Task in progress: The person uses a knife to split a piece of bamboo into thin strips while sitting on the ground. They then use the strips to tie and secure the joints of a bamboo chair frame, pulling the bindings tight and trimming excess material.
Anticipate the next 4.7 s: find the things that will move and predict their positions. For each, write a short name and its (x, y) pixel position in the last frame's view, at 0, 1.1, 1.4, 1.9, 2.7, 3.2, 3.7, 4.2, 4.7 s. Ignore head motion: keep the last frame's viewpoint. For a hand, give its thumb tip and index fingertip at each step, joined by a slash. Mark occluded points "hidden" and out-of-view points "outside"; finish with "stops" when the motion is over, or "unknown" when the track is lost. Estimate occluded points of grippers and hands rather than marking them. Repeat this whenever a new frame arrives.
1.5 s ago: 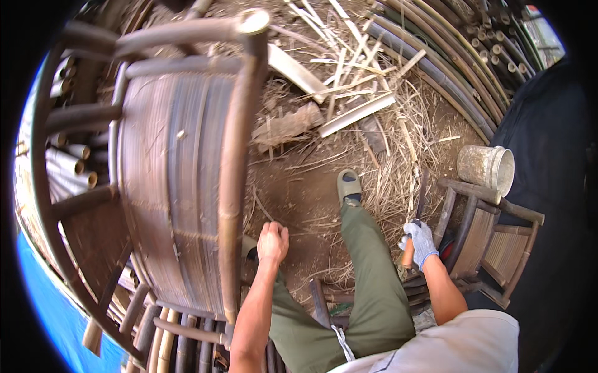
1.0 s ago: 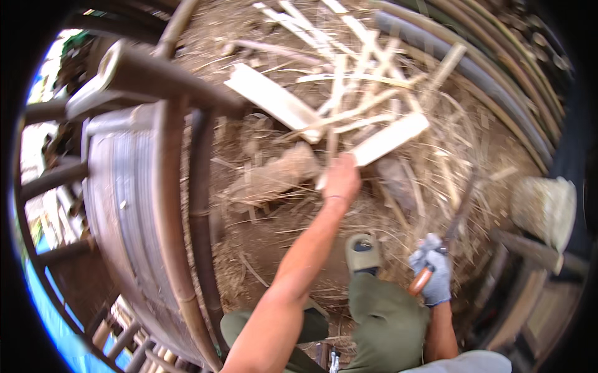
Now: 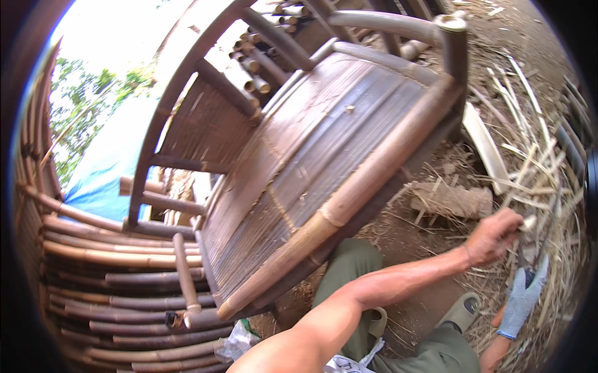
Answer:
large knife with wooden handle: (537, 256) (505, 255) (503, 251) (504, 250) (464, 260) (505, 259) (407, 231) (468, 85) (352, 241)
wide split bamboo slab: (528, 227) (485, 250) (483, 248) (488, 245) (444, 246) (431, 262) stops
thin bamboo strip: hidden hidden hidden hidden (444, 246) (459, 184) (415, 141) (387, 220) (339, 205)
left hand: (515, 234)/(519, 222) (489, 258)/(495, 252) (490, 257)/(495, 249) (551, 251)/(552, 214) (431, 243)/(422, 240) (408, 231)/(413, 227) (395, 247)/(399, 231) (359, 320)/(370, 300) (344, 305)/(351, 276)
right hand: (527, 269)/(544, 253) (485, 297)/(495, 282) (487, 293)/(494, 280) (491, 271)/(496, 270) (466, 285)/(471, 280) (499, 290)/(504, 282) (424, 256)/(452, 237) (470, 139)/(482, 153) (376, 256)/(403, 236)

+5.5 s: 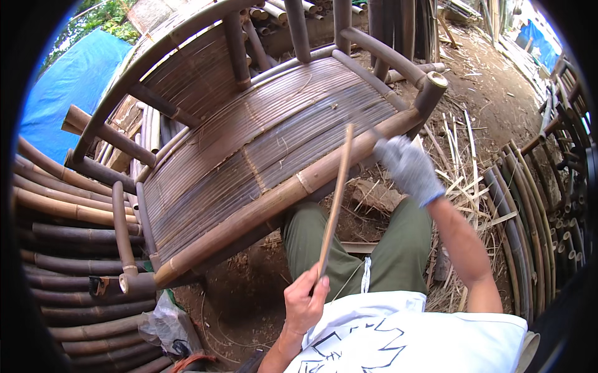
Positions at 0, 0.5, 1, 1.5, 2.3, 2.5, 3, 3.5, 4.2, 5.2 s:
large knife with wooden handle: (374, 138) (356, 181) (328, 168) (346, 150) (357, 155) (360, 152) (440, 173) (372, 191) (434, 166) (448, 220)
thin bamboo strip: (336, 203) (310, 299) (303, 178) (325, 215) (339, 197) (339, 211) (356, 206) (359, 181) (405, 183) (415, 182)
left hand: (323, 280)/(322, 263) (330, 246)/(320, 235) (307, 248)/(310, 237) (317, 274)/(318, 260) (327, 269)/(328, 251) (326, 279)/(327, 261) (331, 271)/(334, 255) (339, 249)/(341, 232) (384, 210)/(384, 188) (413, 183)/(417, 173)
right hand: (380, 147)/(389, 151) (336, 199)/(338, 210) (347, 191)/(359, 181) (362, 160)/(376, 162) (363, 175)/(378, 171) (367, 169)/(382, 169) (418, 156)/(422, 164) (378, 202)/(395, 197) (415, 176)/(406, 178) (448, 232)/(438, 239)

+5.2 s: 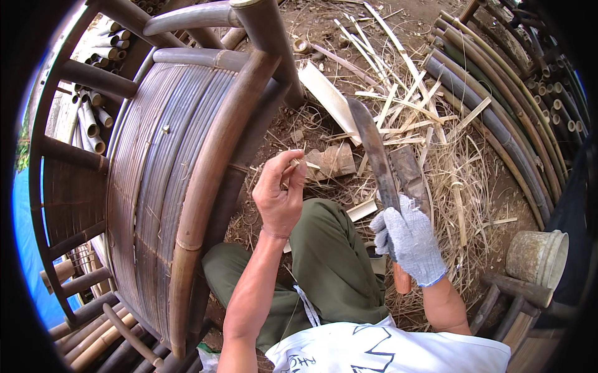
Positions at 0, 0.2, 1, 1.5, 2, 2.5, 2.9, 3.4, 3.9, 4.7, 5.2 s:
large knife with wooden handle: (386, 186) (358, 180) (340, 192) (352, 195) (360, 147) (353, 181) (372, 169) (304, 210) (267, 185) (268, 198) (220, 256)
thin bamboo strip: (301, 164) (318, 176) (331, 198) (341, 182) (389, 179) (366, 195) (323, 199) (269, 172) (246, 204) (240, 234) (173, 225)
left hand: (300, 165)/(294, 150) (321, 181)/(307, 163) (331, 200)/(321, 182) (377, 108)/(364, 93) (406, 175)/(398, 172) (384, 206)/(383, 208) (311, 227)/(302, 210) (282, 258)/(288, 243) (261, 282)/(271, 270) (255, 314)/(266, 306) (218, 298)/(210, 279)
right hand: (390, 209)/(380, 221) (369, 217)/(363, 209) (358, 239)/(362, 228) (355, 210)/(363, 213) (385, 207)/(386, 204) (365, 202)/(369, 206) (378, 188)/(386, 184) (313, 236)/(339, 212) (270, 222)/(310, 197) (266, 187)/(305, 162) (233, 279)/(251, 242)

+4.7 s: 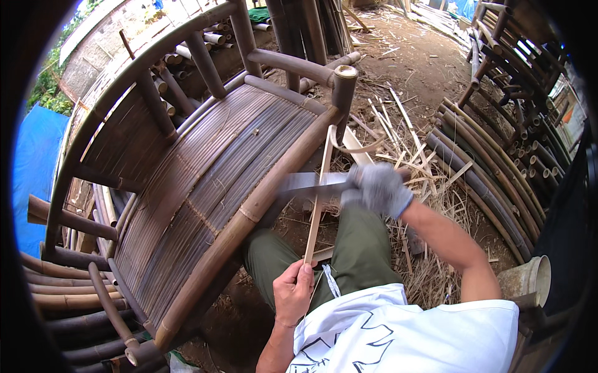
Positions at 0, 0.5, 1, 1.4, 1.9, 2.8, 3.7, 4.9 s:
large knife with wooden handle: (336, 184) (300, 209) (299, 168) (280, 190) (272, 222) (274, 228) (267, 202) (270, 171)
thin bamboo strip: (319, 198) (283, 173) (262, 201) (265, 196) (246, 217) (259, 237) (286, 303) (259, 232)
left hand: (307, 267)/(314, 266) (287, 241)/(285, 226) (273, 269)/(279, 253) (279, 267)/(280, 249) (267, 283)/(277, 278) (275, 299)/(284, 296) (274, 262)/(259, 252) (272, 300)/(271, 285)
right hand: (345, 171)/(360, 169) (307, 225)/(325, 203) (315, 193)/(330, 180) (292, 204)/(309, 189) (284, 230)/(301, 207) (290, 213)/(295, 205) (251, 220)/(258, 226) (282, 179)/(297, 167)

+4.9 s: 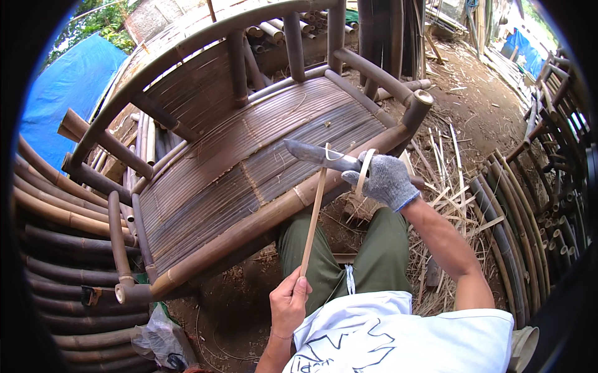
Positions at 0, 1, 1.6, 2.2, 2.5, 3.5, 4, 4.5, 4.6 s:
large knife with wooden handle: (341, 162) (372, 133) (400, 117) (342, 164) (352, 147) (323, 227) (341, 158) (331, 214) (328, 223)
thin bamboo strip: (314, 214) (342, 227) (338, 215) (341, 250) (340, 231) (309, 212) (323, 233) (308, 218) (312, 220)
left hand: (303, 281)/(305, 268) (326, 287)/(331, 270) (323, 269)/(330, 264) (327, 256)/(332, 232) (338, 275)/(341, 258) (305, 237)/(310, 217) (319, 260)/(323, 239) (312, 246)/(307, 224) (315, 249)/(309, 226)
right hand: (351, 173)/(366, 167) (349, 149)/(349, 157) (388, 135)/(388, 130) (318, 179)/(320, 184) (330, 158)/(332, 165) (331, 237)/(346, 221) (349, 179)/(359, 180) (335, 223)/(349, 205) (330, 234)/(345, 214)

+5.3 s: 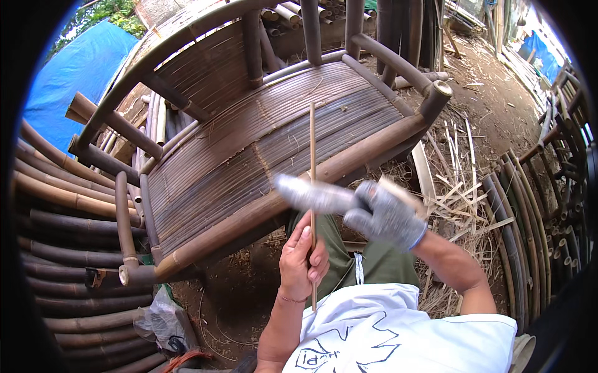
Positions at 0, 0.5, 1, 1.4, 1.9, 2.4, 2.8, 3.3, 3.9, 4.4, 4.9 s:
large knife with wooden handle: (336, 200) (405, 112) (353, 153) (338, 204) (401, 129) (414, 119) (329, 215) (388, 142) (366, 133) (329, 202) (375, 144)
thin bamboo strip: (313, 207) (348, 229) (332, 223) (318, 211) (319, 223) (346, 235) (316, 216) (273, 221) (343, 201) (313, 182) (318, 184)
left hand: (308, 230)/(317, 209) (326, 264)/(338, 242) (325, 256)/(337, 236) (314, 236)/(323, 219) (323, 260)/(327, 242) (329, 272)/(332, 254) (307, 237)/(323, 218) (286, 237)/(294, 223) (327, 238)/(337, 222) (310, 220)/(319, 202) (316, 231)/(321, 214)
right hand: (350, 215)/(368, 197) (396, 138)/(398, 124) (364, 163)/(380, 161) (343, 215)/(363, 200) (385, 139)/(398, 137) (389, 136)/(400, 133) (337, 227)/(358, 212) (384, 140)/(383, 158) (348, 146)/(352, 156) (333, 215)/(350, 200) (373, 166)/(385, 161)

